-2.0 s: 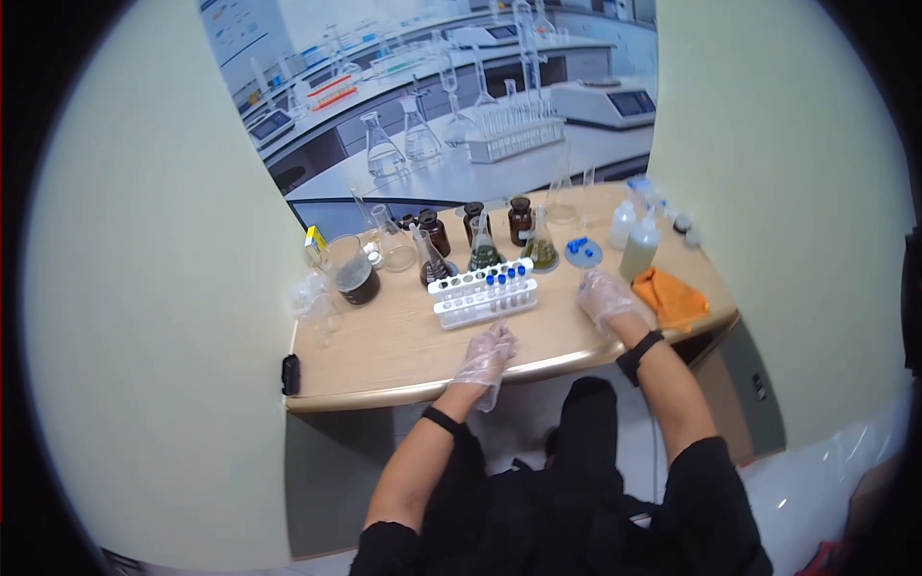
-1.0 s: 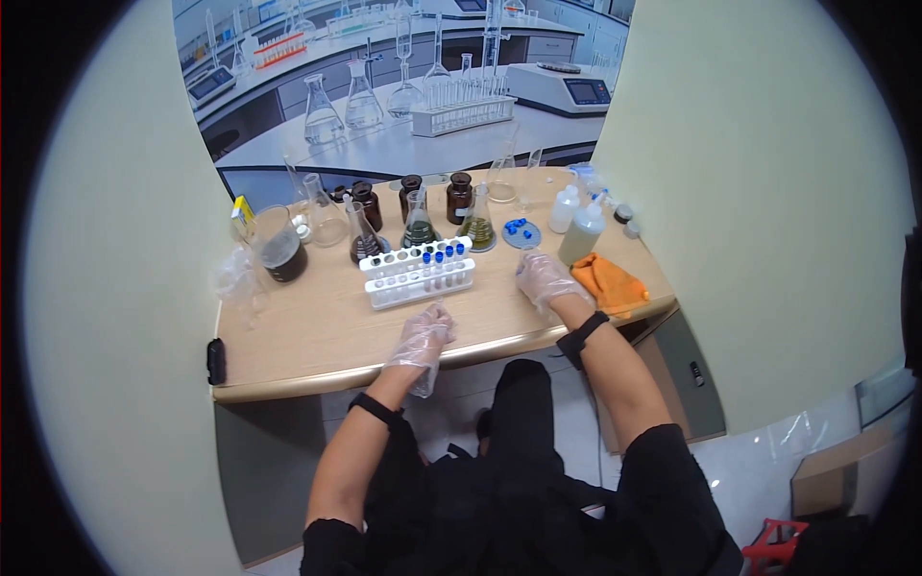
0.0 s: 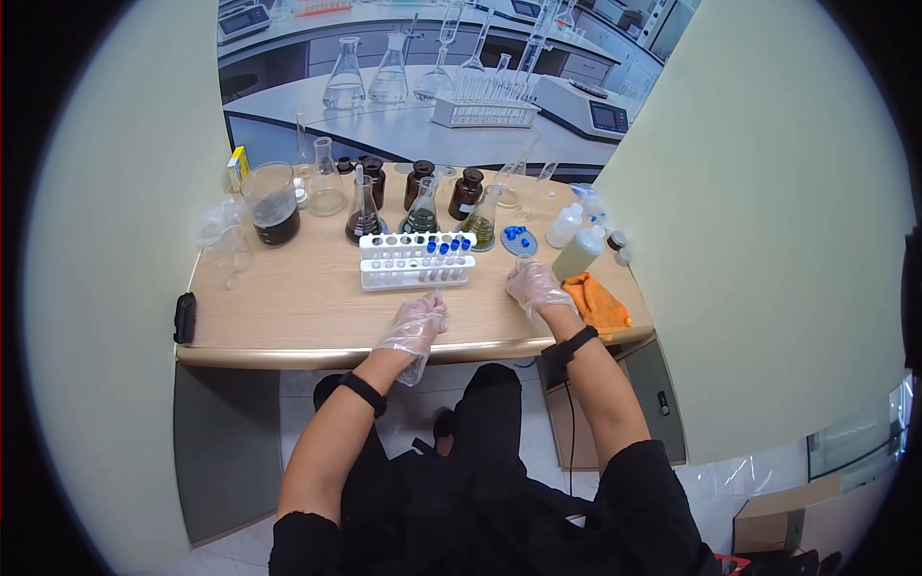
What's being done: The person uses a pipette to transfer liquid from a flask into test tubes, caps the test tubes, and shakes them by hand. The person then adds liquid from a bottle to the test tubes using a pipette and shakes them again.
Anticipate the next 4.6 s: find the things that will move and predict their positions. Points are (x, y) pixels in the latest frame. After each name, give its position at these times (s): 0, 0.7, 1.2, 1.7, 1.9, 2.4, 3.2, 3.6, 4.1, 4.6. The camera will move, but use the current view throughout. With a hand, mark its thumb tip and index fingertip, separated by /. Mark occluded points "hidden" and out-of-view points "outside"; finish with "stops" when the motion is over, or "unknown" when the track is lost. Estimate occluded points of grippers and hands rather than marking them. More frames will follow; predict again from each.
blue test tube cap: hidden hidden (524, 258) (527, 255) (509, 264) (456, 280) (439, 287) (436, 288) hidden hidden
left hand: (442, 307)/(446, 312) (447, 311)/(447, 311) (446, 309)/(445, 316) (443, 310)/(444, 316) (442, 307)/(444, 312) (441, 308)/(447, 310) (446, 311)/(443, 306) (444, 309)/(442, 300) (441, 317)/(448, 297) (443, 309)/(447, 283)
right hand: (516, 270)/(519, 277) (518, 269)/(520, 272) (517, 271)/(521, 269) (522, 258)/(524, 259) (498, 272)/(504, 269) (454, 285)/(453, 275) (445, 303)/(436, 275) (442, 300)/(437, 280) (439, 289)/(441, 290) (437, 290)/(440, 291)

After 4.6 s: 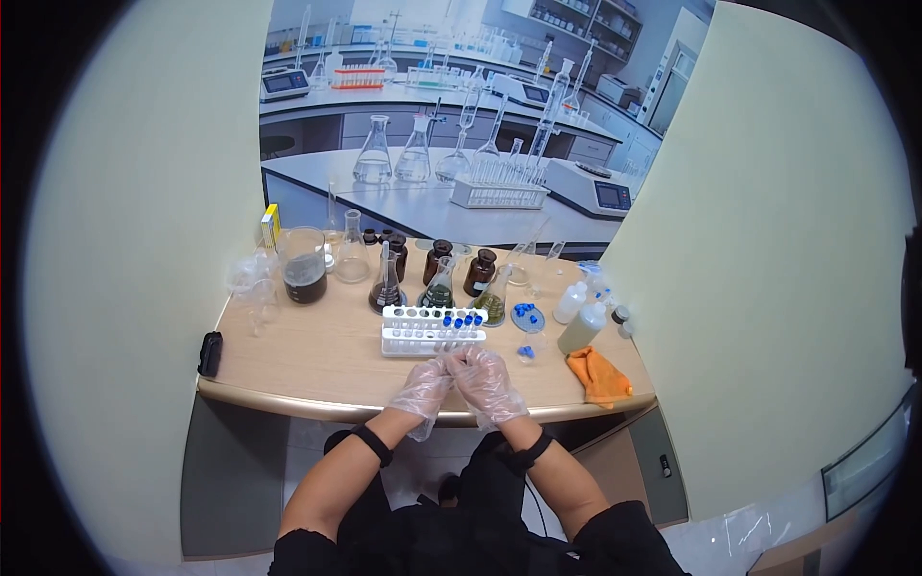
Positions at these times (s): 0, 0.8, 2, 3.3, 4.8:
clear test tube: (444, 361) (445, 366) (443, 369) (430, 330) (428, 334)
left hand: (455, 377)/(459, 354) (455, 377)/(463, 360) (452, 376)/(455, 364) (400, 352)/(413, 371) (428, 371)/(432, 355)
right hand: (450, 359)/(453, 360) (453, 364)/(452, 363) (448, 363)/(451, 363) (432, 322)/(437, 318) (418, 360)/(421, 357)

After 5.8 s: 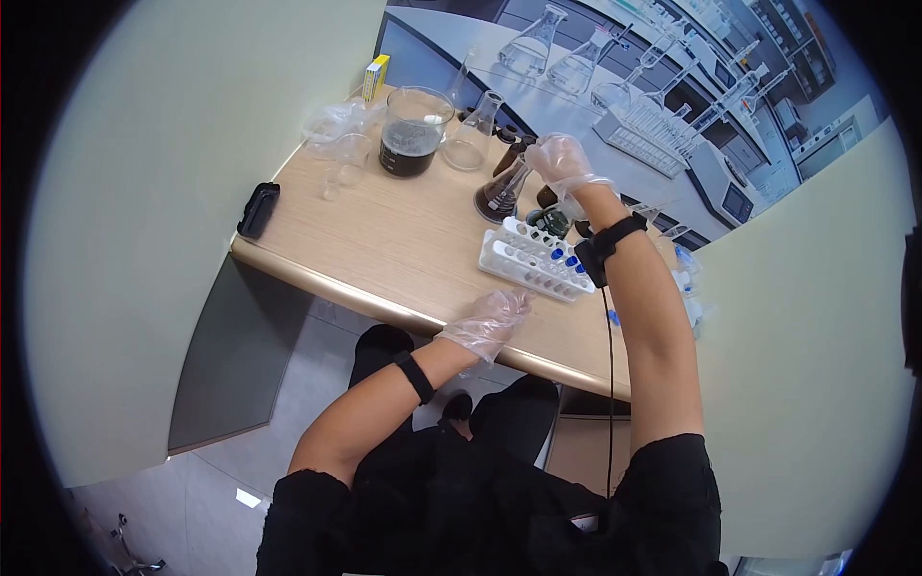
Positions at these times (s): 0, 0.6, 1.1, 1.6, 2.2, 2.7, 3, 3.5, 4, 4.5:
clear plastic pipette: (524, 163) (525, 163) (544, 155) (551, 157) (560, 158) (624, 264) (637, 308) (602, 317) (594, 318) (595, 321)
right hand: (535, 155)/(535, 161) (538, 151)/(544, 159) (567, 138)/(574, 148) (573, 136)/(576, 149) (576, 144)/(582, 155) (654, 264)/(653, 275) (670, 307)/(663, 316) (637, 318)/(634, 327) (629, 323)/(628, 331) (627, 326)/(633, 349)

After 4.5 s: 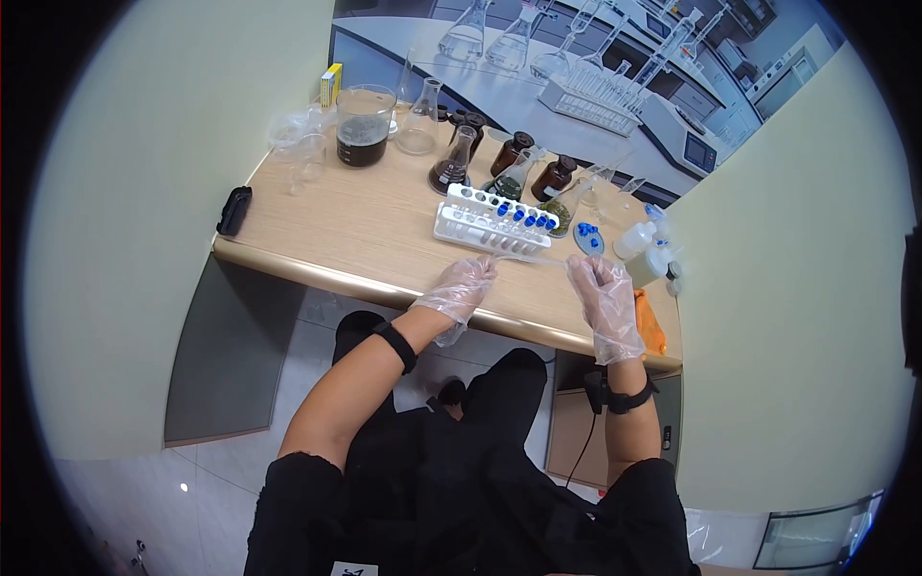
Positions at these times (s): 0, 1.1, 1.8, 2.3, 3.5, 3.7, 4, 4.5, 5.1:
clear plastic pipette: (537, 261) (543, 263) (541, 264) (540, 263) (540, 262) (542, 263) (569, 250) (614, 151) (571, 160)
right hand: (570, 261)/(582, 285) (582, 262)/(589, 299) (582, 268)/(591, 301) (581, 275)/(584, 291) (581, 270)/(585, 293) (581, 265)/(587, 288) (603, 246)/(600, 261) (639, 137)/(646, 152) (574, 154)/(584, 163)

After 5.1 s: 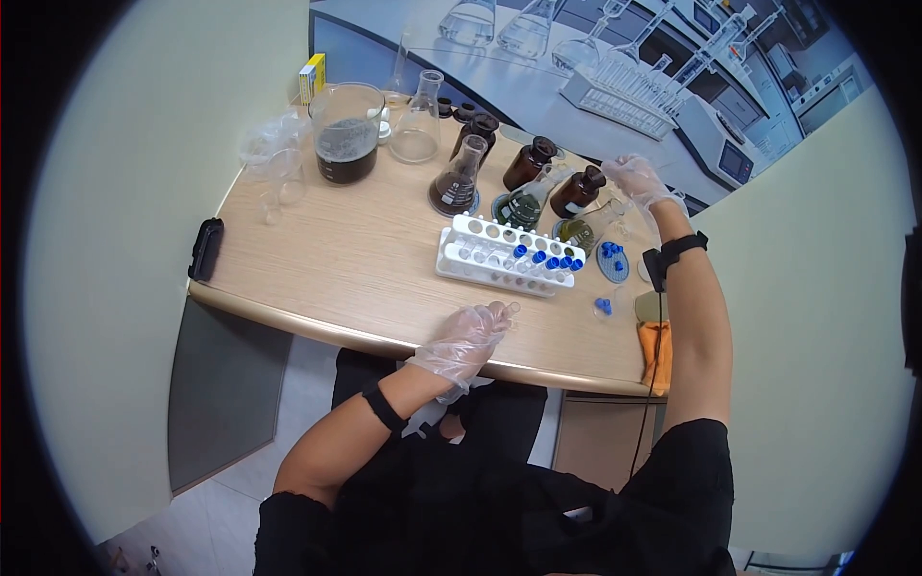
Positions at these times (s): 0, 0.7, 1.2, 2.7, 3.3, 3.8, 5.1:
clear plastic pipette: (599, 173) (601, 172) (642, 177) (572, 333) stops
right hand: (604, 166)/(614, 177) (609, 162)/(618, 177) (673, 171)/(680, 178) (614, 344)/(614, 358) (613, 348)/(612, 360) (612, 351)/(617, 378) (613, 352)/(615, 368)

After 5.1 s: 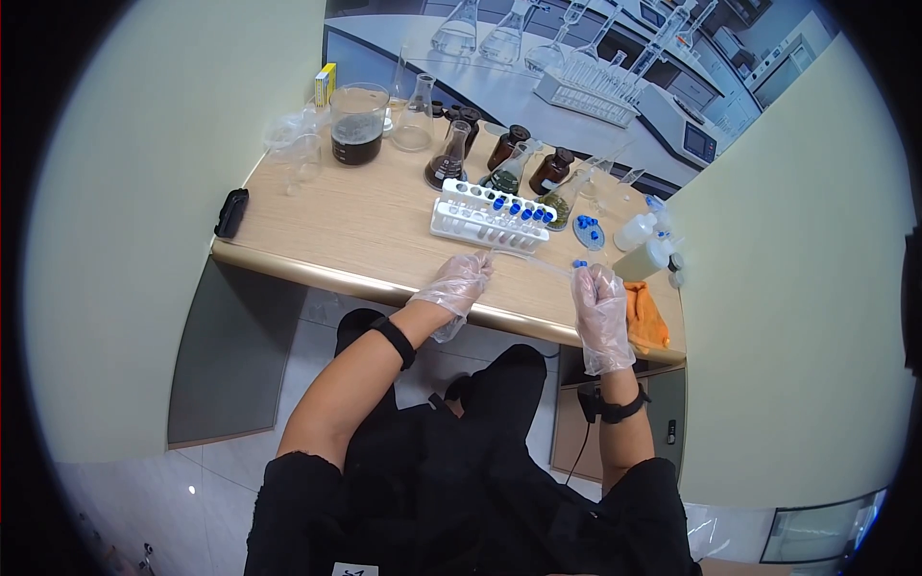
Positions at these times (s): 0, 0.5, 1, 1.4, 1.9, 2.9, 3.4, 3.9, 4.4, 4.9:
clear plastic pipette: (542, 261) (542, 261) (543, 261) (573, 251) (574, 111) (525, 128) (524, 126) (538, 124) (554, 119) (555, 121)
left hand: (479, 280)/(482, 276) (481, 280)/(485, 275) (482, 282)/(484, 276) (487, 269)/(493, 265) (497, 267)/(491, 270) (487, 261)/(485, 263) (486, 263)/(485, 264) (492, 265)/(491, 261) stops
right hand: (580, 272)/(586, 289) (578, 274)/(583, 283) (580, 276)/(585, 277) (614, 251)/(610, 257) (594, 102)/(605, 102) (528, 126)/(533, 128) (529, 116)/(539, 124) (543, 108)/(564, 115) (564, 101)/(583, 120) (568, 103)/(584, 122)

